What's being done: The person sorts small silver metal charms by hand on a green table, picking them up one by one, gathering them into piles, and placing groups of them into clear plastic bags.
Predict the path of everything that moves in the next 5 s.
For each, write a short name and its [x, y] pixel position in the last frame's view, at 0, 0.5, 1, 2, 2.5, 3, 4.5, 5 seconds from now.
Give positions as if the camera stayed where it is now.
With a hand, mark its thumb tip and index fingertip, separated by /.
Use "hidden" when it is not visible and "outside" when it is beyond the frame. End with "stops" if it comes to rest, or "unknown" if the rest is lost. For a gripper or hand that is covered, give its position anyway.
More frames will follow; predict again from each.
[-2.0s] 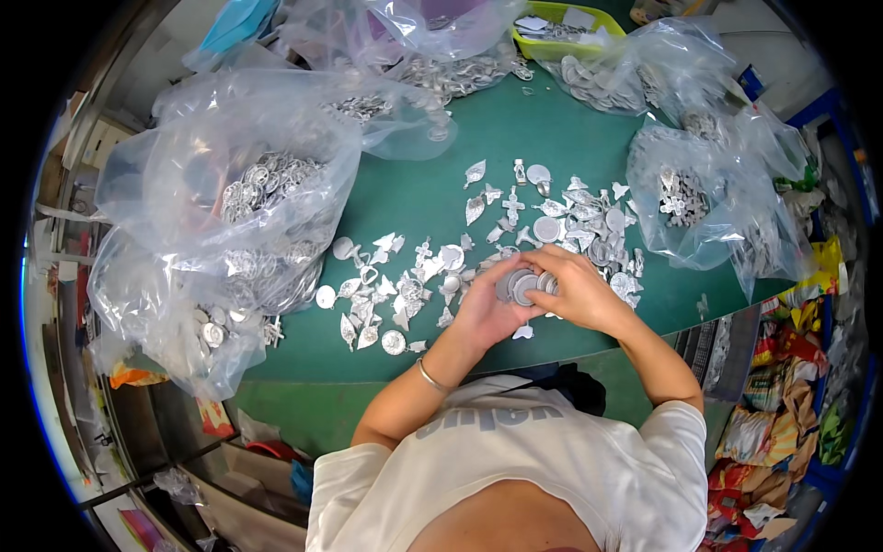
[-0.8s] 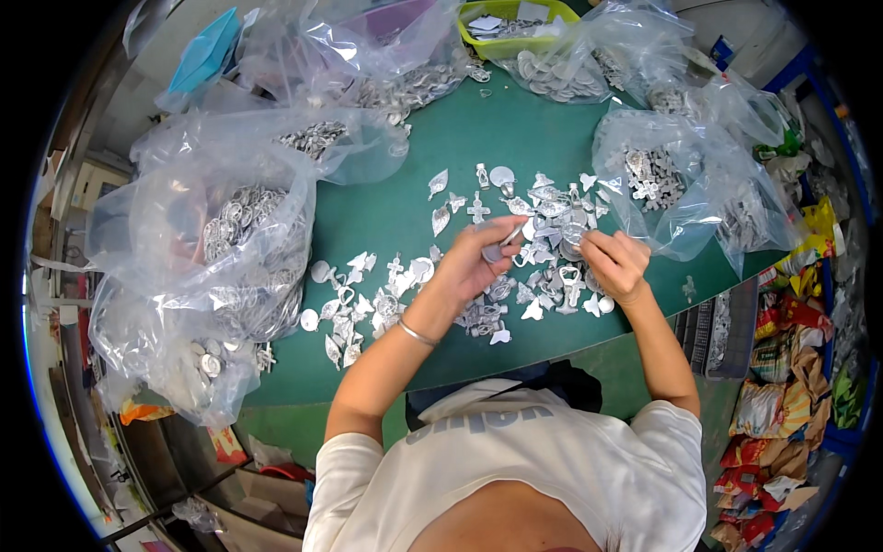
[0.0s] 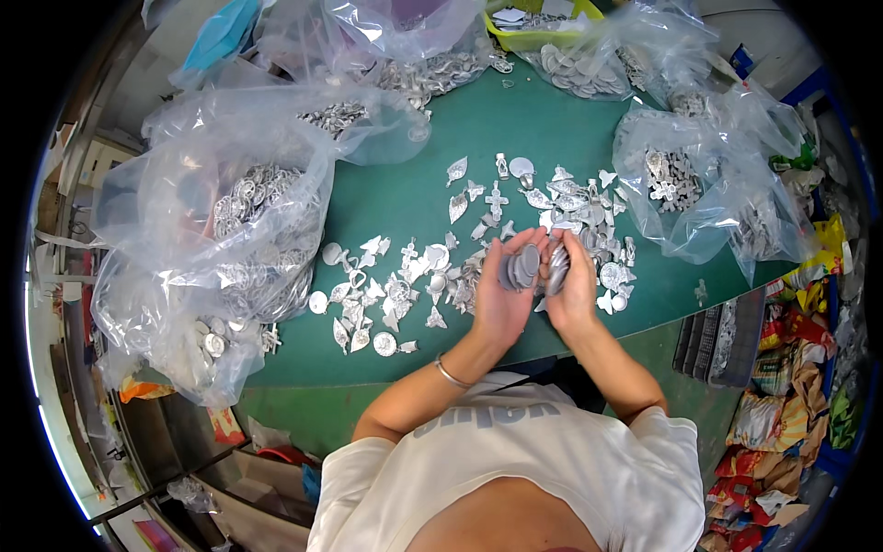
stack of plain silver discs: [523, 268] [546, 257] [654, 167] [649, 46] hidden hidden hidden hidden
clear plastic bag of plain discs: [590, 61] [590, 61] [590, 61] [621, 53] [601, 58] hidden [568, 77] [568, 77]
pile of mixed silver charms: [538, 241] [538, 241] [538, 241] [538, 241] [538, 241] [538, 241] [516, 268] [522, 273]
left hand: [492, 239]/[533, 229] [555, 255]/[528, 200] [551, 171]/[547, 127] outside [613, 1]/outside [564, 10]/outside [516, 185]/[531, 169] [515, 182]/[522, 180]
right hand: [568, 233]/[554, 235] [552, 238]/[545, 212] [666, 141]/[642, 107] [632, 23]/[621, 24] [592, 28]/[591, 23] unknown

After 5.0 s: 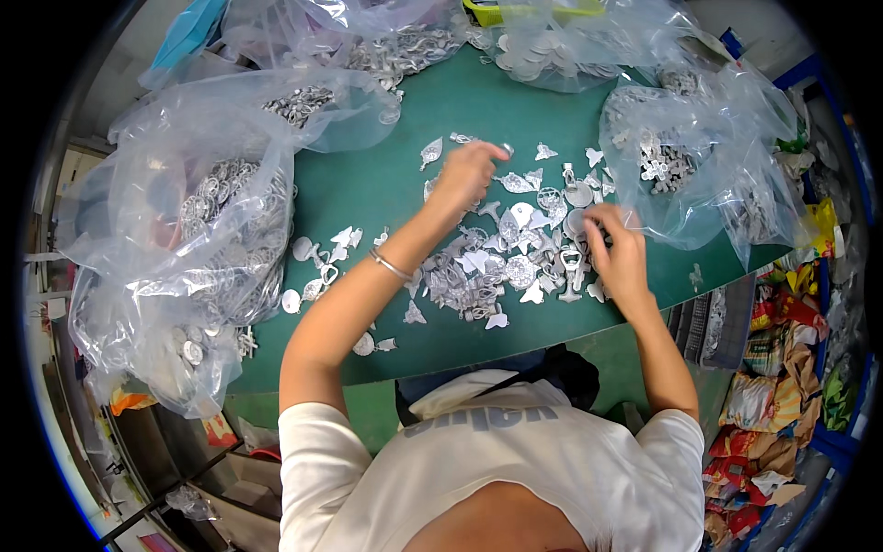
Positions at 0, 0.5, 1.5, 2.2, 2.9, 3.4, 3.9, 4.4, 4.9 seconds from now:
stack of embossed silver medallions: hidden hidden [454, 252] [463, 259] [473, 267] [480, 277] [516, 319] [432, 336] [426, 334]
small bunch of smooth silver discs: [578, 224] [575, 221] [576, 228] [611, 203] [629, 224] [606, 258] [575, 290] hidden hidden
pile of mixed silver charms: [499, 259] [499, 259] [499, 259] [499, 255] [466, 263] stops
left hand: [495, 163]/[503, 160] [518, 227]/[516, 205] [451, 237]/[454, 229] [513, 293]/[515, 272] [467, 234]/[486, 250] [505, 269]/[511, 262] [525, 284]/[545, 294] [456, 323]/[467, 309] [408, 317]/[421, 304]
right hand: [571, 242]/[580, 224] [572, 234]/[581, 212] [577, 240]/[592, 234] [601, 187]/[601, 188] [630, 195]/[615, 190] [600, 270]/[617, 252] [553, 284]/[555, 275] [502, 247]/[498, 234] [424, 257]/[418, 229]

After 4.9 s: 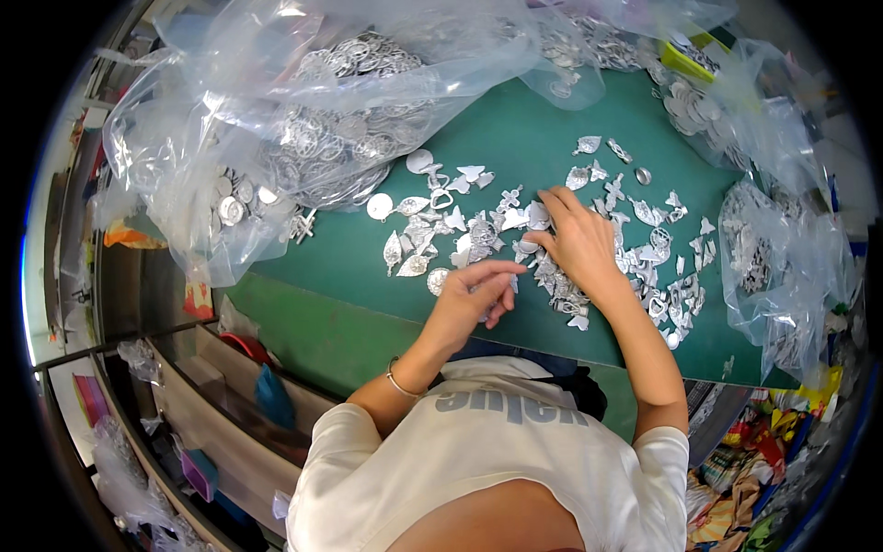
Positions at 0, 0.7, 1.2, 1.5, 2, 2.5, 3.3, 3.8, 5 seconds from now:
stack of embossed silver medallions: [514, 304] [504, 297] [468, 345] [439, 354] [443, 319] [452, 283] [426, 314] [433, 304] [469, 321]
left hand: [507, 280]/[522, 273] [512, 271]/[528, 268] [470, 323]/[494, 321] [436, 322]/[458, 327] [436, 290]/[456, 278] [442, 260]/[451, 238] [429, 297]/[438, 278] [430, 282]/[441, 268] [451, 297]/[473, 291]
right hand: [540, 232]/[549, 204] [537, 287]/[537, 280] [527, 254]/[520, 225] [454, 291]/[454, 265] [431, 181]/[444, 166] [451, 163]/[457, 142] [413, 188]/[423, 183] [404, 196]/[417, 176] [395, 456]/[374, 453]

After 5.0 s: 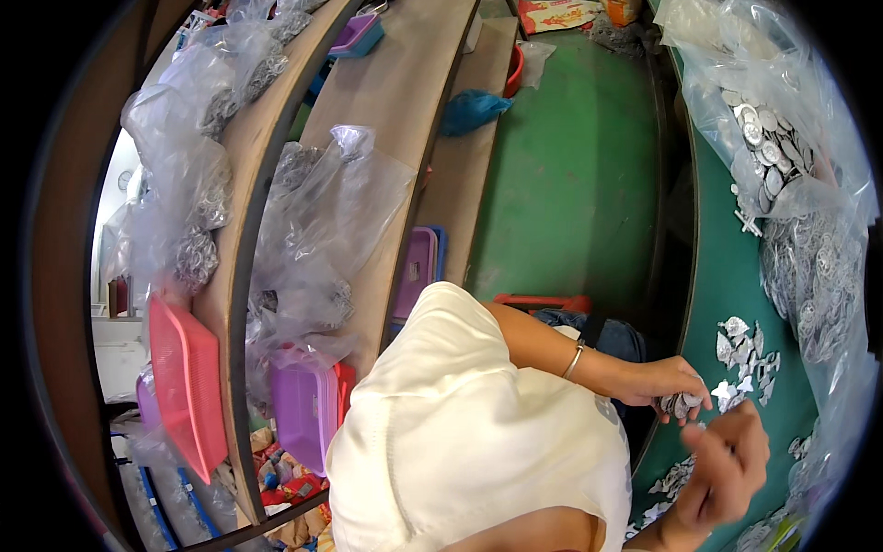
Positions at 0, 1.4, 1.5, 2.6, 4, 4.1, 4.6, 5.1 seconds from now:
stack of embossed silver medallions: [679, 403] [674, 442] [674, 439] [701, 415] [692, 377] [692, 377] [701, 382] [720, 390]
small bunch of smooth silver discs: hidden hidden hidden [701, 468] outside outside hidden hidden
left hand: [705, 391]/[704, 406] [706, 422]/[707, 444] [709, 414]/[712, 438] [726, 407]/[730, 403] [718, 365]/[721, 369] [719, 365]/[723, 369] [723, 358]/[728, 373] [737, 382]/[746, 374]
right hand: [685, 448]/[691, 429] outside outside [721, 476]/[734, 449] unknown

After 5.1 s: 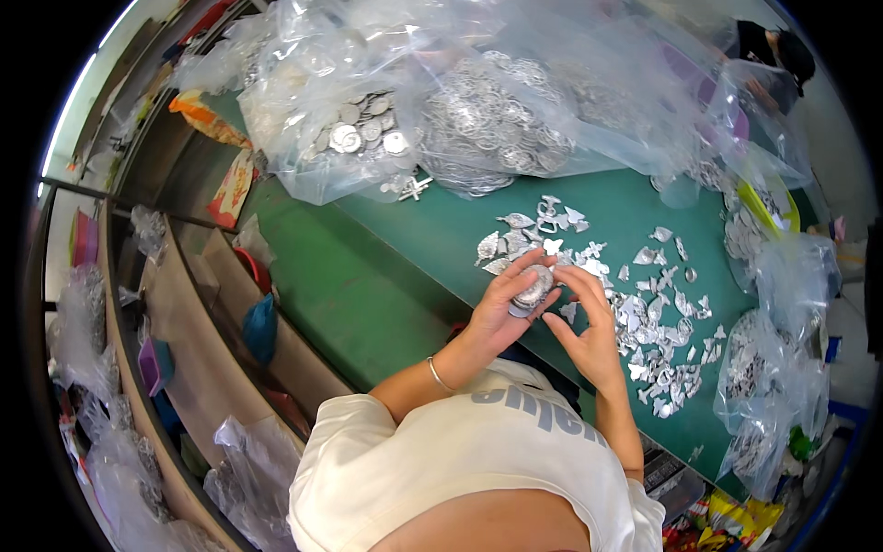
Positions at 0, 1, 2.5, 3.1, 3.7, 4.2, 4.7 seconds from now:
stack of embossed silver medallions: [531, 290] [364, 125] [374, 133] hidden hidden hidden hidden
pile of mixed silver charms: [642, 320] [642, 320] [616, 311] [613, 307] [619, 323] [608, 313] [601, 315]
left hand: [531, 271]/[538, 250] [380, 114]/[368, 99] [505, 278]/[504, 243] [508, 300]/[517, 264] [569, 313]/[593, 288] [597, 328]/[622, 314] [593, 346]/[624, 344]
right hand: [554, 314]/[560, 276] [598, 315]/[597, 302] [592, 249]/[593, 248] [577, 318]/[590, 293] [613, 358]/[626, 352] [679, 325]/[688, 326] [677, 379]/[685, 374]

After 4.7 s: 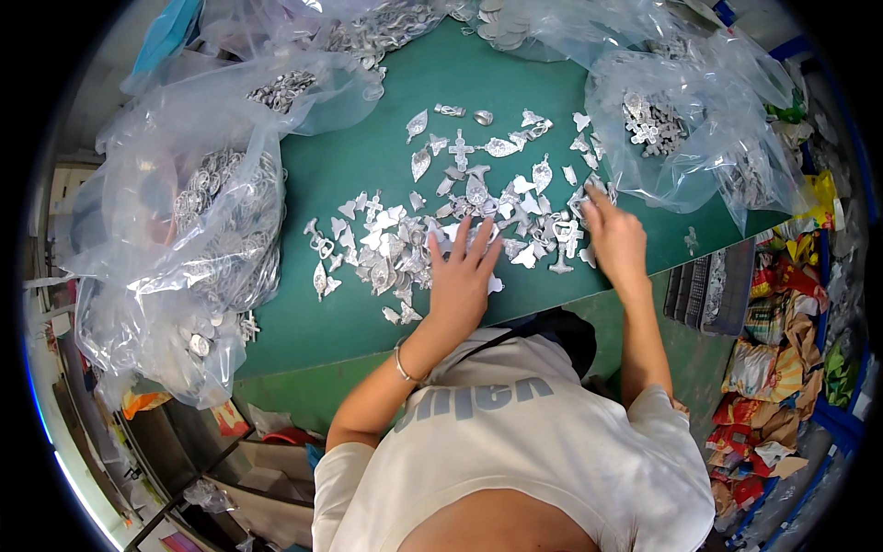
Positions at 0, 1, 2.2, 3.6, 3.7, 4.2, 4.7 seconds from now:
round patterned silver charm: hidden [449, 241] [406, 227] [390, 323] [392, 323] hidden hidden
left hand: [475, 272]/[498, 240] [452, 259]/[444, 233] [392, 220]/[402, 216] [379, 293]/[388, 272] [383, 292]/[394, 270] [380, 288]/[391, 278] [363, 273]/[364, 266]
right hand: [587, 206]/[594, 191] [582, 219]/[598, 208] [673, 206]/[654, 229] [418, 236]/[422, 233] [432, 237]/[432, 235] [440, 268]/[433, 249] [458, 260]/[453, 244]

